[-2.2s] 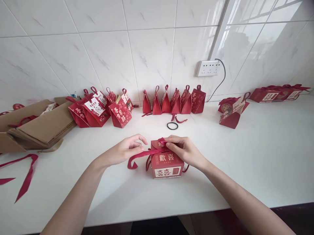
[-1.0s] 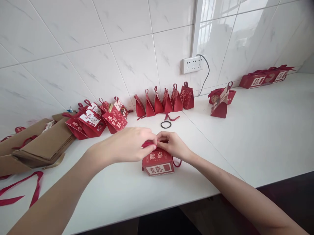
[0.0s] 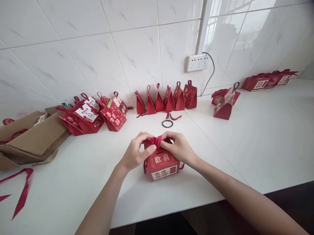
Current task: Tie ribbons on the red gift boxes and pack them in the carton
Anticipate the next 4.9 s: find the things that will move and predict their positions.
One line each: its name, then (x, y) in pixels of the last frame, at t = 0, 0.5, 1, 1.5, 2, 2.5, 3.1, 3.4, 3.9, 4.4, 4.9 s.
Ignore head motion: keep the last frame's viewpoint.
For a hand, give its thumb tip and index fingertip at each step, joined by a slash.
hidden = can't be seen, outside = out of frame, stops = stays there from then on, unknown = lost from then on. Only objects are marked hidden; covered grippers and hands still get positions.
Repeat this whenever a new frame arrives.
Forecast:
left hand: (156, 145)/(157, 144) (156, 140)/(160, 150) (158, 142)/(165, 148) (157, 143)/(162, 152) (155, 142)/(160, 151) (152, 147)/(152, 153) (160, 151)/(160, 146) (154, 153)/(152, 153) (153, 154)/(150, 152) (150, 156)/(145, 157) (150, 164)/(148, 136)
right hand: (159, 143)/(159, 145) (162, 141)/(161, 144) (164, 140)/(164, 137) (165, 149)/(164, 149) (168, 143)/(165, 149) (170, 146)/(170, 149) (170, 148)/(168, 148) (166, 152)/(166, 152) (169, 152)/(168, 154) (174, 153)/(171, 155) (180, 159)/(169, 141)

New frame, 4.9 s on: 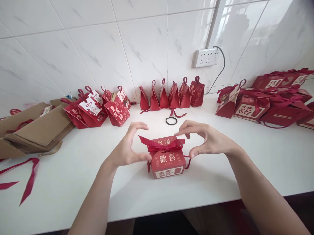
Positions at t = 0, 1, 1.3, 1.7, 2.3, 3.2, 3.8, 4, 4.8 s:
red gift box with ribbon bow: (167, 159) (165, 156) (165, 155) (165, 154) (167, 149) (163, 150) (167, 146) (168, 145) (170, 147)
left hand: (155, 161)/(153, 132) (155, 142)/(149, 144) (157, 140)/(154, 140) (155, 136)/(151, 144) (151, 136)/(150, 144) (157, 134)/(159, 132) (159, 133)/(159, 133) (165, 133)/(159, 133) (170, 138)/(164, 132)
right hand: (186, 158)/(175, 139) (173, 143)/(188, 153) (174, 150)/(184, 150) (172, 137)/(181, 144) (172, 128)/(182, 139) (160, 149)/(157, 143) (171, 154)/(170, 157) (180, 158)/(177, 157) (183, 153)/(196, 162)

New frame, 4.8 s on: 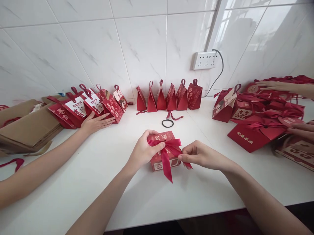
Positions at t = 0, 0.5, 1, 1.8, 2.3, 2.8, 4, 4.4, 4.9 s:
left hand: (164, 142)/(158, 135) (165, 141)/(159, 136) (153, 137)/(149, 145) (152, 140)/(150, 148) (154, 140)/(150, 148) (154, 139)/(150, 147) (161, 141)/(152, 138) (157, 140)/(152, 139) (155, 140)/(150, 151)
right hand: (176, 159)/(190, 169) (184, 164)/(196, 170) (170, 133)/(180, 143) (175, 132)/(184, 143) (165, 145)/(154, 140) (169, 146)/(167, 150) (183, 135)/(193, 150) (179, 137)/(187, 151) (178, 141)/(185, 150)

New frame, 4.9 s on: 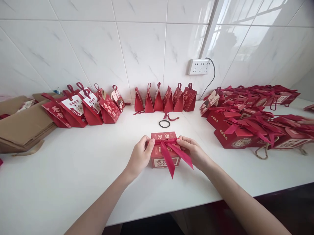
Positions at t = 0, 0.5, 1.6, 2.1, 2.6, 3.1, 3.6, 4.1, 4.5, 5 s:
red gift box with ribbon bow: (164, 149) (165, 150) outside outside (132, 223) (78, 161) (74, 163) (74, 162) (60, 164) (78, 149)
left hand: (154, 138)/(150, 149) (148, 135)/(147, 139) unknown
right hand: (176, 139)/(182, 148) (181, 165)/(176, 131) outside/(160, 216) unknown

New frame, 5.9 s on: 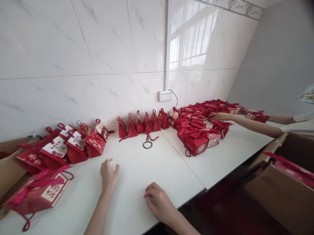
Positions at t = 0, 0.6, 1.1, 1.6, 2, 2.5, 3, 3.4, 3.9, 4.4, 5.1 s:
red floral gift box with gold loop: (95, 144) (95, 145) (104, 147) (132, 199) (137, 189) (140, 177) (140, 178) (140, 177) (141, 177) (142, 176) (138, 171)
left hand: (116, 163)/(114, 158) (97, 147)/(85, 146) (95, 143)/(95, 144) (123, 181)/(119, 188) (132, 159)/(134, 165) (132, 159)/(134, 165) (133, 160)/(135, 165) (134, 160)/(136, 166) (136, 160)/(137, 165) (138, 164)/(135, 170) (126, 155)/(129, 158)
right hand: (150, 197)/(144, 201) (148, 199)/(147, 206) (147, 196)/(146, 203) (134, 159)/(135, 160) (134, 152)/(133, 148) (140, 160)/(135, 161) (140, 162)/(138, 163) (140, 162)/(140, 165) (140, 160)/(140, 164) (141, 161)/(141, 166) (141, 160)/(139, 155)

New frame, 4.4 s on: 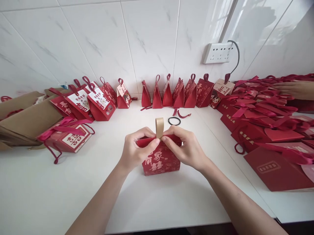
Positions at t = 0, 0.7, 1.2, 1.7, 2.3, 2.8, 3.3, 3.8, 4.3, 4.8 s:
red floral gift box with gold loop: (161, 157) (156, 148) (169, 132) (164, 154) (142, 137) (12, 161) outside outside stops
red gift box with white illustrated card: (101, 104) (101, 104) (101, 104) (101, 104) (101, 104) (101, 104) (101, 104) (99, 106) (125, 103) (153, 143)
left hand: (158, 138)/(153, 145) (143, 122)/(147, 127) (149, 124)/(154, 123) (140, 132)/(153, 120) (138, 126)/(139, 134) (6, 175)/(9, 174) (23, 179)/outside (95, 102)/(85, 94) (115, 92)/(115, 93) (145, 127)/(146, 129)
right hand: (164, 137)/(163, 143) (164, 135)/(161, 128) (164, 129)/(164, 135) (164, 127)/(158, 135) (170, 123)/(164, 137) (161, 138)/(163, 146) (160, 140)/(162, 146) (159, 139)/(162, 144) (159, 138)/(162, 143) (189, 113)/(182, 118)

